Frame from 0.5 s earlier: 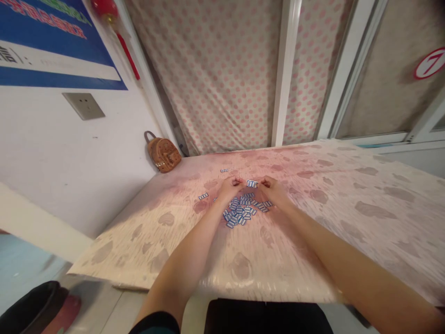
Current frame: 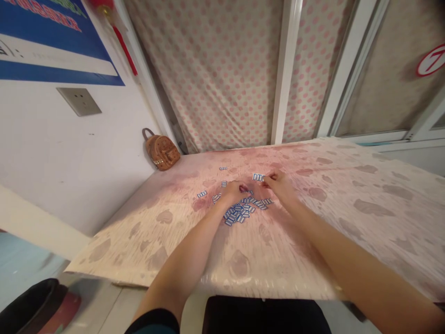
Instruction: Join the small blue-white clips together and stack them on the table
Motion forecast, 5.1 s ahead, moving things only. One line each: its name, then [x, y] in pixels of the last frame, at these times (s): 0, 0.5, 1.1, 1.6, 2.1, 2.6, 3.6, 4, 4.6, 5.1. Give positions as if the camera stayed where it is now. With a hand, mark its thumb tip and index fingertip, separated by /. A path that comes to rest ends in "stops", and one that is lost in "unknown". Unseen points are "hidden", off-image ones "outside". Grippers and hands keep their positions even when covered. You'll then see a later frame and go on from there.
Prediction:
stack of blue-white clips: [258, 177] [258, 176] [253, 174] [248, 183] [247, 182] [247, 180] [256, 174] [254, 175] [248, 180] [247, 182]
small blue-white clip: [247, 190] [242, 180] [240, 178] hidden hidden hidden hidden hidden hidden hidden
left hand: [250, 195]/[248, 192] [243, 184]/[242, 184] [240, 178]/[237, 180] [244, 183]/[240, 184] [245, 182]/[241, 177] [245, 179]/[243, 181] [225, 185]/[225, 183] [229, 188]/[228, 186] [246, 180]/[241, 182] [247, 181]/[243, 183]
right hand: [263, 178]/[267, 178] [262, 174]/[266, 176] [258, 177]/[260, 179] [252, 182]/[252, 184] [252, 180]/[252, 184] [249, 186]/[245, 176] [258, 174]/[262, 178] [258, 176]/[260, 180] [254, 181]/[255, 183] [252, 184]/[254, 183]

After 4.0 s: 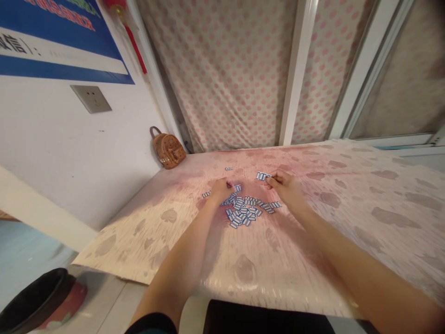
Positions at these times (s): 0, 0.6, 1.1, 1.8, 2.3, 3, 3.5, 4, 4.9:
stack of blue-white clips: [262, 176] [256, 182] [255, 183] [255, 184] [254, 185] [265, 175] [265, 177] [264, 176] [255, 180]
left hand: [234, 189]/[233, 187] [253, 182]/[247, 184] [254, 183]/[250, 185] [252, 183]/[250, 186] [253, 184]/[252, 187] [228, 185]/[229, 184] [237, 202]/[235, 193] [234, 201]/[230, 198] [251, 180]/[251, 182]
right hand: [266, 177]/[268, 182] [262, 182]/[262, 185] [260, 186]/[261, 185] [257, 189]/[255, 177] [256, 187]/[256, 186] [269, 177]/[271, 180] [267, 177]/[270, 181] [266, 177]/[269, 180] [261, 181]/[261, 184]

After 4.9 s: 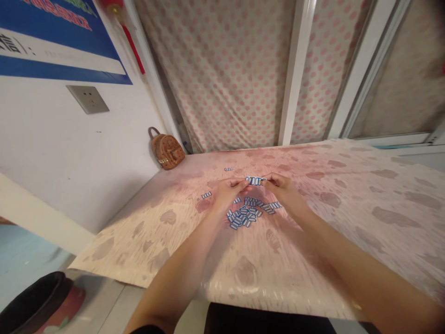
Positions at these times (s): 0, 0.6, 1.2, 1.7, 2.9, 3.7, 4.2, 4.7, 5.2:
stack of blue-white clips: [255, 181] [256, 181] [257, 182] [255, 182] [256, 179] [258, 180] [270, 172] [267, 173] [254, 182]
left hand: [251, 181]/[251, 183] [258, 183]/[258, 184] [258, 182]/[258, 187] [256, 182]/[256, 183] [253, 179]/[255, 181] [250, 179]/[252, 182] [252, 201]/[251, 197] [247, 192]/[247, 192] [251, 179]/[247, 182]
right hand: [262, 181]/[261, 184] [262, 181]/[260, 184] [261, 182]/[260, 186] [260, 182]/[260, 186] [258, 181]/[256, 179] [261, 179]/[264, 184] [272, 171]/[275, 177] [269, 173]/[272, 179] [260, 182]/[262, 187]

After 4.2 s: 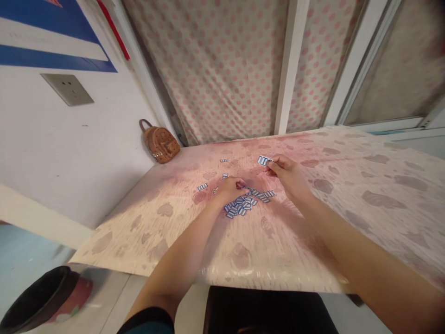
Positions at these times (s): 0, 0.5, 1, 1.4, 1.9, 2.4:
stack of blue-white clips: [264, 161] [261, 162] [249, 171] stops
left hand: [247, 190]/[246, 187] [242, 182]/[242, 182] [245, 168]/[242, 172] [247, 170]/[246, 172] [249, 172]/[249, 173] [243, 172]/[246, 174]
right hand: [266, 160]/[269, 166] [263, 162]/[267, 168] [255, 172]/[256, 176] [256, 171]/[259, 172] [255, 172]/[258, 174] [252, 178]/[246, 167]

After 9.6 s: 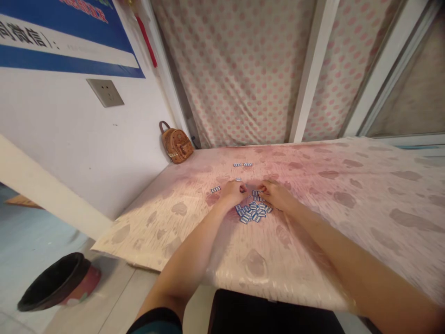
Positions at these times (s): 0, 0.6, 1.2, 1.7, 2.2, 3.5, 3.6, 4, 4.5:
small blue-white clip: [256, 194] [277, 170] [280, 169] [279, 168] [279, 169] [276, 170] [275, 169] [269, 172] [262, 179]
small blue-white clip: hidden hidden hidden hidden hidden [243, 194] [244, 192] [252, 187] [252, 180]
left hand: [247, 194]/[247, 193] [257, 196]/[257, 191] [270, 205]/[265, 190] [255, 211]/[251, 183] [241, 191]/[240, 186] [243, 195]/[241, 193] [243, 193]/[242, 191] [247, 186]/[247, 186] [246, 179]/[248, 179]
right hand: [261, 193]/[259, 191] [283, 174]/[279, 175] [288, 172]/[281, 173] [288, 173]/[281, 176] [287, 173]/[281, 175] [283, 173]/[278, 177] [284, 173]/[279, 177] [276, 176]/[275, 179] [270, 181]/[269, 184]

